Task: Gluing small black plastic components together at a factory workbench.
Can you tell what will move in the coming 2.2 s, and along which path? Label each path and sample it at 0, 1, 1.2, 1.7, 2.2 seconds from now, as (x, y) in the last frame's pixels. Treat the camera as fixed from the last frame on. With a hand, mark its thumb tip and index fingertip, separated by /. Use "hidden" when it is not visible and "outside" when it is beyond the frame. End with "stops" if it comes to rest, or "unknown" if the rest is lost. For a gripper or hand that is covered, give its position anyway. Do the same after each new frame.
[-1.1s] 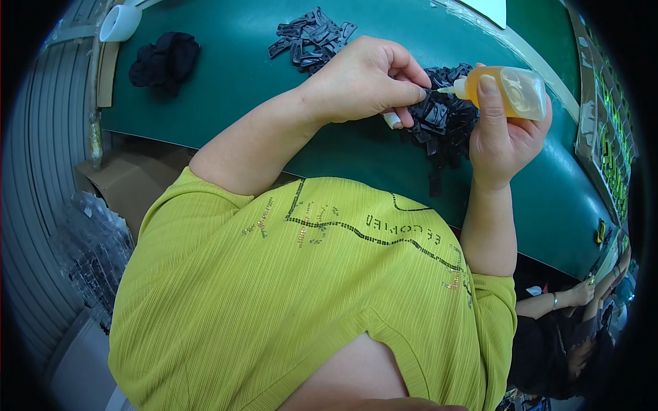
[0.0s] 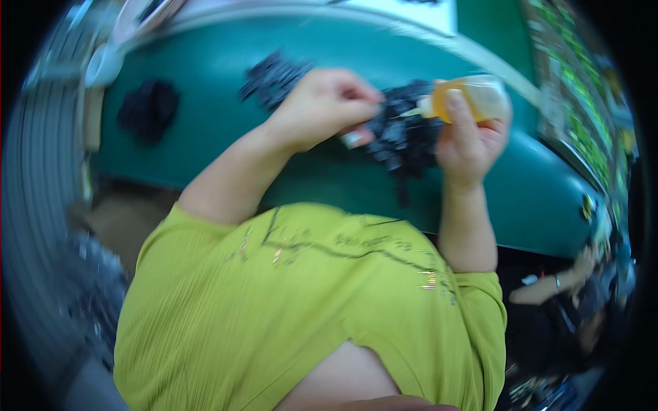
plastic bottle of amber glue: (467, 100) (572, 218) (566, 213) (585, 241) (555, 149)
small black plastic piece: (379, 107) (338, 68) (354, 69) (333, 67) outside
left hand: (377, 109)/(376, 105) (338, 49)/(338, 43) (356, 49)/(356, 45) (341, 47)/(343, 43) outside
right hand: (443, 99)/(466, 84) (582, 216)/(579, 213) (574, 211)/(571, 205) (594, 239)/(590, 234) (567, 146)/(558, 128)

